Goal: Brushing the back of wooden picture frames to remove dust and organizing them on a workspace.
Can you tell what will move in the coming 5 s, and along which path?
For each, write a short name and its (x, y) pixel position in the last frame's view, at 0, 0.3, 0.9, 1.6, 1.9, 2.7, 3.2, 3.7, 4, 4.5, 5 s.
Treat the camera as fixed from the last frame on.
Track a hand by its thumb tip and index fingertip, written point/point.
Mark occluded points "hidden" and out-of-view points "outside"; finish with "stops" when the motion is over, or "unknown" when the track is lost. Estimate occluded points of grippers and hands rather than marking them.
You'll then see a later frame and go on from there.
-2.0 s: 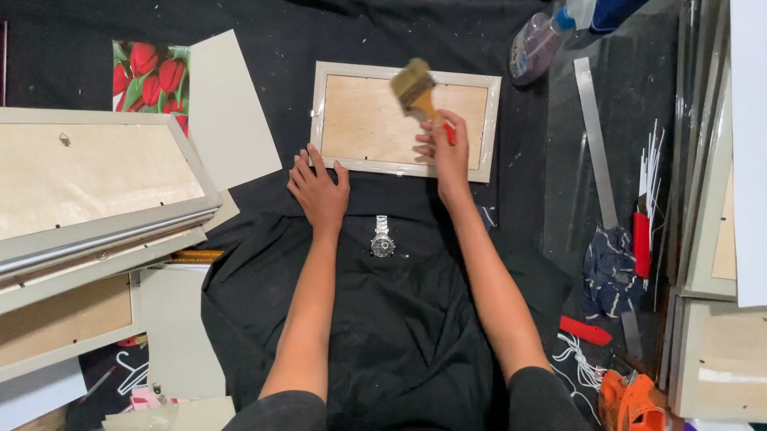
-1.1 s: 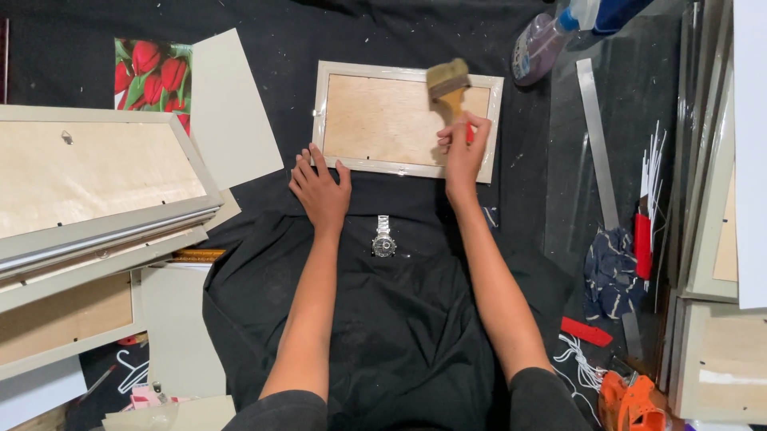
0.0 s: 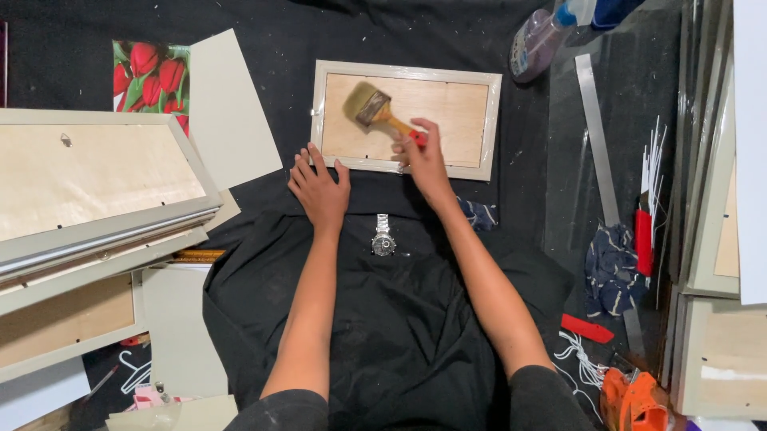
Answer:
wide paintbrush with red-tipped wooden handle: (383, 115) (395, 104) (386, 108) (355, 138) (411, 95) (385, 128) (408, 112) (431, 90) (425, 141) (444, 102) (428, 111)
left hand: (335, 161)/(310, 145) (335, 161)/(310, 145) (335, 161)/(310, 145) (333, 161)/(309, 144) (336, 162)/(311, 146) (319, 165)/(310, 144) stops
right hand: (406, 138)/(412, 122) (409, 137)/(402, 138) (400, 141)/(396, 154) (385, 154)/(386, 160) (435, 128)/(430, 121) (417, 132)/(412, 136) (442, 123)/(436, 123) (462, 115)/(457, 115) (455, 130)/(456, 131) (438, 115)/(449, 106) (427, 138)/(411, 124)

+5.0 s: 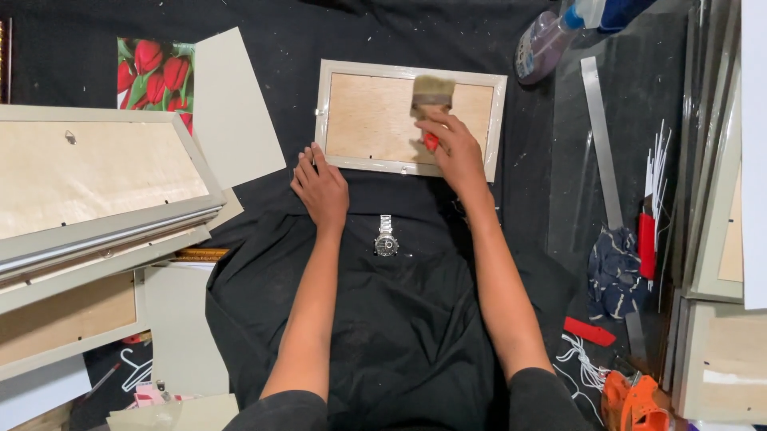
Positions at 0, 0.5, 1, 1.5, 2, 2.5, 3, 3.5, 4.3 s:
wide paintbrush with red-tipped wooden handle: (431, 111) (474, 93) (451, 163) (467, 100) (494, 149) (494, 116) (492, 148) (495, 150) (478, 99)
right hand: (430, 138)/(415, 124) (466, 123)/(447, 109) (441, 132)/(445, 142) (458, 126)/(449, 119) (497, 110)/(491, 132) (471, 135)/(469, 132) (489, 144)/(478, 134) (483, 153)/(481, 149) (471, 110)/(472, 107)

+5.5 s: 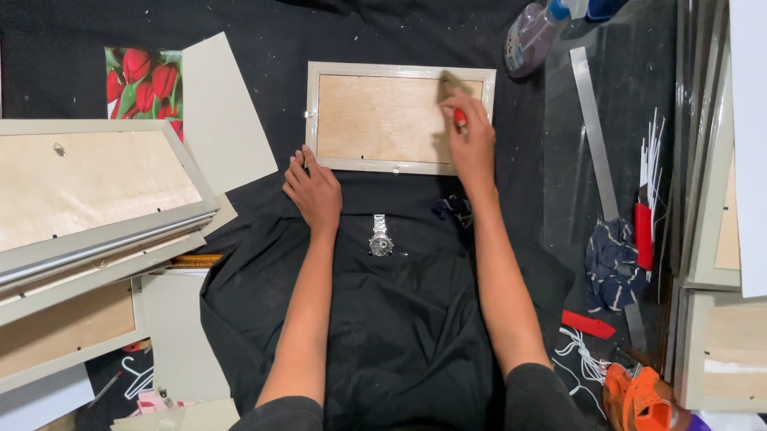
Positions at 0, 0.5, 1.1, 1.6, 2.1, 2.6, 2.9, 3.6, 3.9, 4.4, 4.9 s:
wide paintbrush with red-tipped wooden handle: (454, 98) (480, 95) (481, 86) (446, 91) (388, 156) (372, 154) (427, 88) (405, 107) (370, 142) (368, 156) (439, 86)
right hand: (443, 107)/(441, 106) (469, 103)/(471, 102) (475, 110)/(467, 105) (450, 113)/(440, 106) (395, 155)/(388, 146) (380, 152)/(374, 145) (426, 117)/(420, 101) (421, 122)/(417, 108) (389, 138)/(382, 131) (388, 145)/(379, 144) (446, 112)/(453, 97)

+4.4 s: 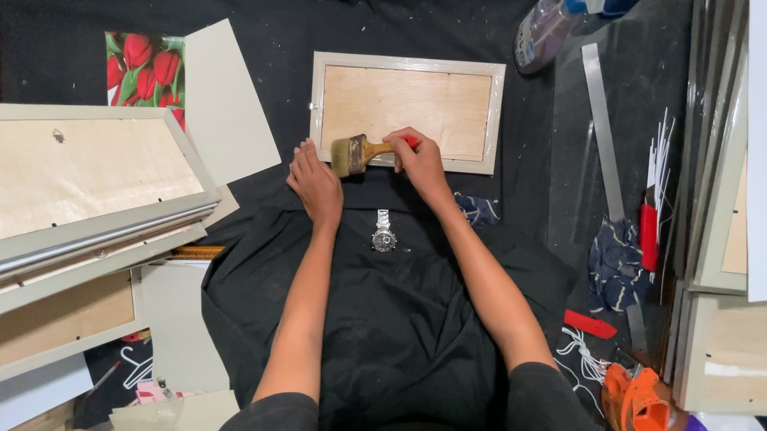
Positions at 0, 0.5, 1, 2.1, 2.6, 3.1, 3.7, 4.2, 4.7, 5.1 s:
wide paintbrush with red-tipped wooden handle: (373, 150) (447, 80) (456, 83) (394, 121) (475, 112) (439, 138) (477, 123) (452, 128) (433, 108) (462, 96)
right hand: (393, 139)/(384, 138) (454, 107)/(460, 91) (471, 110)/(475, 95) (406, 127)/(399, 117) (482, 109)/(479, 104) (440, 134)/(435, 126) (488, 104)/(487, 100) (450, 111)/(449, 108) (441, 126)/(424, 106) (471, 100)/(465, 88)

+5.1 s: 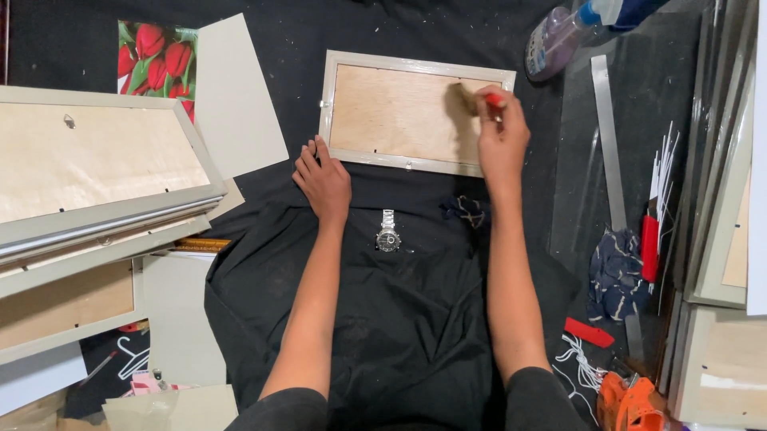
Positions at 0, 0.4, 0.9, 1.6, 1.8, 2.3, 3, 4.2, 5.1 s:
wide paintbrush with red-tipped wooden handle: (475, 101) (381, 157) (495, 100) (514, 112) (435, 143) (537, 108) (517, 90) (378, 129) (468, 118)
right hand: (483, 105)/(479, 93) (388, 147)/(382, 138) (492, 123)/(482, 103) (525, 109)/(522, 105) (434, 150)/(429, 142) (549, 99)/(549, 94) (534, 98)/(535, 87) (395, 138)/(386, 128) (498, 103)/(502, 100)

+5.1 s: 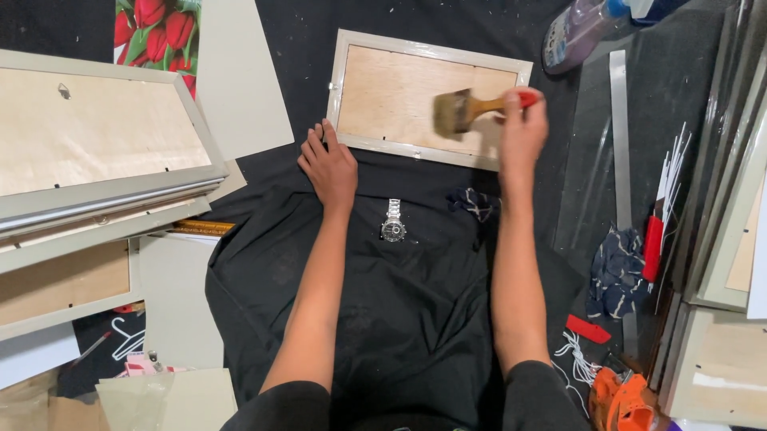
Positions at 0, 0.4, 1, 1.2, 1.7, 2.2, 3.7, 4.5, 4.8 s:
wide paintbrush with red-tipped wooden handle: (481, 108) (467, 123) (560, 78) (519, 82) (497, 69) (431, 88) (522, 120) (555, 73) (399, 99)
right hand: (513, 94)/(516, 90) (468, 130)/(467, 121) (552, 93)/(549, 76) (507, 109)/(500, 91) (507, 92)/(513, 77) (454, 105)/(455, 91) (560, 100)/(561, 109) (564, 92)/(566, 79) (408, 129)/(399, 109)

